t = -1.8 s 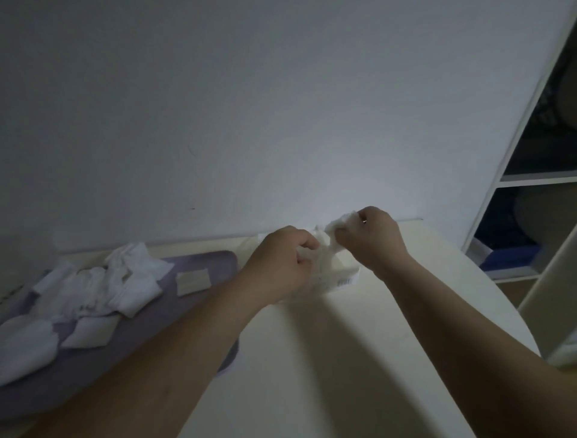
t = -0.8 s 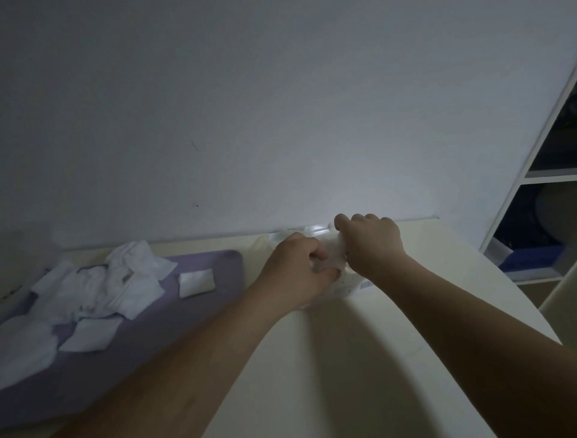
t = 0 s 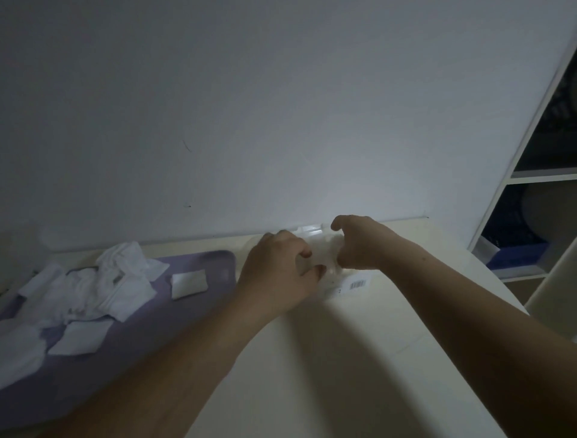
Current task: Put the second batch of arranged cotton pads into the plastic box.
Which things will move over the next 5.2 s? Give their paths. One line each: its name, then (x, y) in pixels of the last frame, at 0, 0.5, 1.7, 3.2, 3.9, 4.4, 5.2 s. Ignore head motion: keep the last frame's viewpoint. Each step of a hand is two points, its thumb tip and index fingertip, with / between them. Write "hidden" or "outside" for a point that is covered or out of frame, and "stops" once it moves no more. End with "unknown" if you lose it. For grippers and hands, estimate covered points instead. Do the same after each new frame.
thick stack of white cotton pads: (189, 284) (189, 284) (161, 294) (157, 313) (215, 270) (201, 271) (162, 304)
white square cotton pad: (81, 338) (81, 338) (115, 333) (148, 318) hidden hidden hidden
left hand: (325, 269)/(311, 258) (314, 270)/(299, 283) (94, 343)/(70, 365) (144, 311)/(134, 306) (165, 294)/(155, 288) (142, 296)/(148, 287) (141, 305)/(136, 297)
right hand: (348, 257)/(338, 236) (348, 256)/(333, 229) (170, 300)/(165, 298) (161, 314)/(143, 318) (217, 266)/(213, 269) (202, 266)/(197, 268) (172, 302)/(154, 302)

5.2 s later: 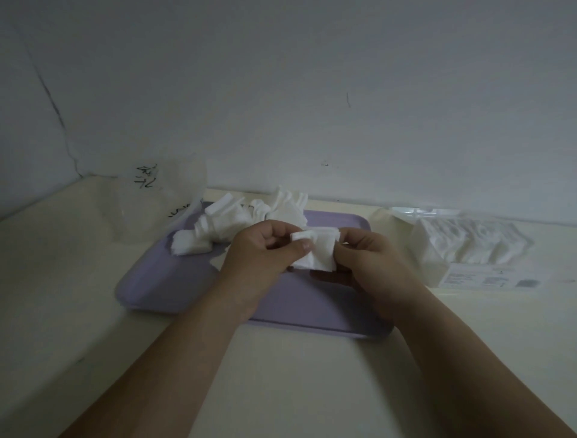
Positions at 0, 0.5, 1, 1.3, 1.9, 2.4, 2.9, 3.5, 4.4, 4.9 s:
thick stack of white cotton pads: (316, 249) (355, 231) (356, 230) (348, 232) (340, 236) (317, 246) (313, 248) (310, 257) (311, 255) (312, 263)
left hand: (306, 244)/(303, 236) (300, 252)/(303, 248) (315, 255)/(303, 258) (295, 246)/(296, 259) (301, 247)/(309, 235) (301, 248)/(305, 237) (308, 254)/(295, 233) (318, 279)/(316, 252) (308, 262)/(320, 246) (295, 245)/(307, 249)
right hand: (328, 249)/(314, 245) (358, 224)/(357, 227) (362, 225)/(361, 226) (353, 225)/(352, 226) (339, 235)/(339, 234) (325, 243)/(320, 238) (315, 265)/(315, 246) (317, 237)/(321, 227) (321, 271)/(316, 225) (313, 271)/(307, 235)

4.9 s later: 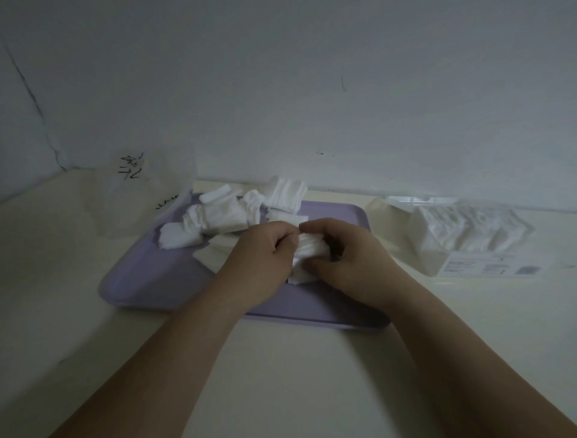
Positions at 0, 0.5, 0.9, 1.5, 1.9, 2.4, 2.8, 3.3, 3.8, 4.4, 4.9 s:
thick stack of white cotton pads: (308, 254) (309, 244) (324, 235) (324, 234) (324, 232) (310, 229) (307, 232) (304, 233) (316, 242) (318, 238) (320, 234)
white square cotton pad: hidden (242, 251) (280, 252) (278, 252) (272, 272) (272, 272) (272, 272) (272, 272) (271, 263) (268, 259) (277, 237)
left hand: (290, 235)/(302, 240) (233, 248)/(231, 245) (287, 262)/(277, 253) (280, 249)/(282, 249) (260, 215)/(266, 224) (284, 240)/(294, 222) (289, 232)/(292, 235) (293, 240)/(281, 242) (289, 279)/(273, 247) (267, 255)/(267, 237) (267, 230)/(277, 221)
right hand: (309, 262)/(302, 225) (307, 243)/(315, 233) (323, 232)/(333, 225) (322, 231)/(332, 224) (326, 235)/(331, 221) (314, 233)/(314, 223) (314, 239)/(312, 229) (300, 247)/(306, 227) (309, 254)/(311, 211) (316, 244)/(322, 212) (311, 241)/(322, 218)

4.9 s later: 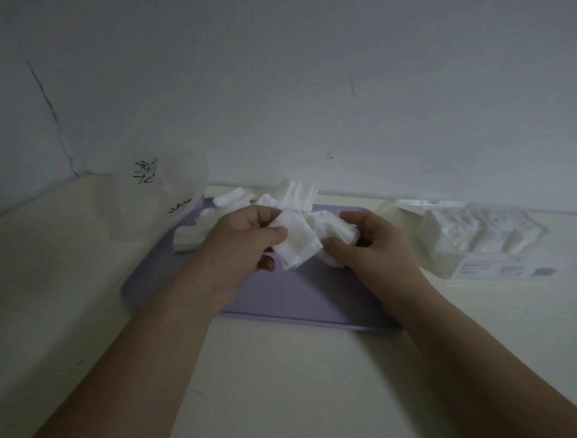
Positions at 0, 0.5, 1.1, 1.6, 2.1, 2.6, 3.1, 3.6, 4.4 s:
thick stack of white cotton pads: (334, 237) (323, 238) (316, 239) (315, 241) (318, 240) (321, 242) (311, 253) (313, 247) (362, 223)
white square cotton pad: (295, 238) (315, 242) hidden hidden hidden hidden hidden hidden hidden
left hand: (281, 233)/(291, 224) (309, 242)/(303, 236) (309, 239)/(297, 249) (296, 229)/(297, 250) (301, 234)/(304, 241) (308, 250)/(293, 220) (325, 274)/(315, 245) (318, 257)/(321, 234) (307, 215)/(323, 201)
right hand: (325, 244)/(335, 221) (320, 254)/(327, 224) (329, 224)/(317, 227) (335, 231)/(324, 220) (336, 232)/(323, 227) (326, 258)/(328, 212) (320, 234)/(314, 221) (316, 247)/(311, 216) (364, 217)/(380, 196)

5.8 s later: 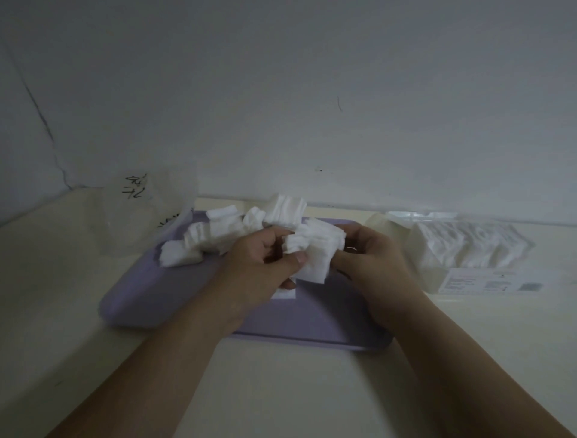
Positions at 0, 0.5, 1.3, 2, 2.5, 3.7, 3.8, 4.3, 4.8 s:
thick stack of white cotton pads: (316, 248) (311, 247) (310, 248) (316, 253) (318, 247) (311, 248) (312, 245) (320, 240) (412, 217)
left hand: (300, 255)/(305, 241) (298, 251)/(294, 242) (293, 242)/(290, 233) (306, 277)/(313, 230) (328, 291)/(307, 204) (327, 273)/(320, 238) (323, 267)/(315, 233) (315, 237)/(313, 222) (399, 227)/(399, 203)
right hand: (322, 257)/(323, 235) (324, 239)/(321, 226) (334, 229)/(320, 228) (295, 268)/(302, 246) (311, 255)/(314, 233) (310, 238)/(329, 205) (330, 251)/(323, 205) (314, 250)/(308, 230) (408, 222)/(397, 222)

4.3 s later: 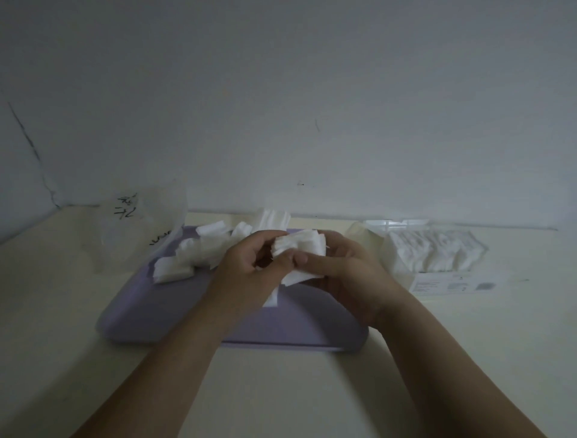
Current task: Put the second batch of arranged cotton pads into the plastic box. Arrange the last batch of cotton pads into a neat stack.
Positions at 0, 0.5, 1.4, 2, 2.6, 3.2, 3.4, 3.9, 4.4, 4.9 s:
thick stack of white cotton pads: (300, 255) (378, 232) (424, 246) (408, 246) hidden hidden hidden hidden hidden hidden
flat white cotton pad: (271, 299) (271, 299) (271, 299) (271, 299) (264, 289) (257, 280) (253, 277) (254, 277) (268, 267) (300, 268)
small bunch of white cotton pads: (272, 219) (272, 219) (272, 219) (272, 219) (272, 219) (266, 222) (269, 223) (304, 243) (314, 256) (308, 267)
left hand: (296, 253)/(294, 239) (367, 242)/(367, 220) (409, 262)/(411, 257) (410, 263)/(408, 260) (288, 264)/(295, 259) (260, 288)/(252, 280) (257, 286)/(257, 271) (258, 284)/(253, 279) (270, 271)/(276, 262) (289, 266)/(290, 265)
right hand: (295, 265)/(290, 245) (374, 238)/(367, 236) (413, 263)/(445, 251) (406, 256)/(435, 260) (323, 240)/(340, 261) (268, 222)/(275, 205) (271, 235)/(279, 211) (307, 245)/(308, 241) (309, 265)/(317, 243) (307, 269)/(295, 263)

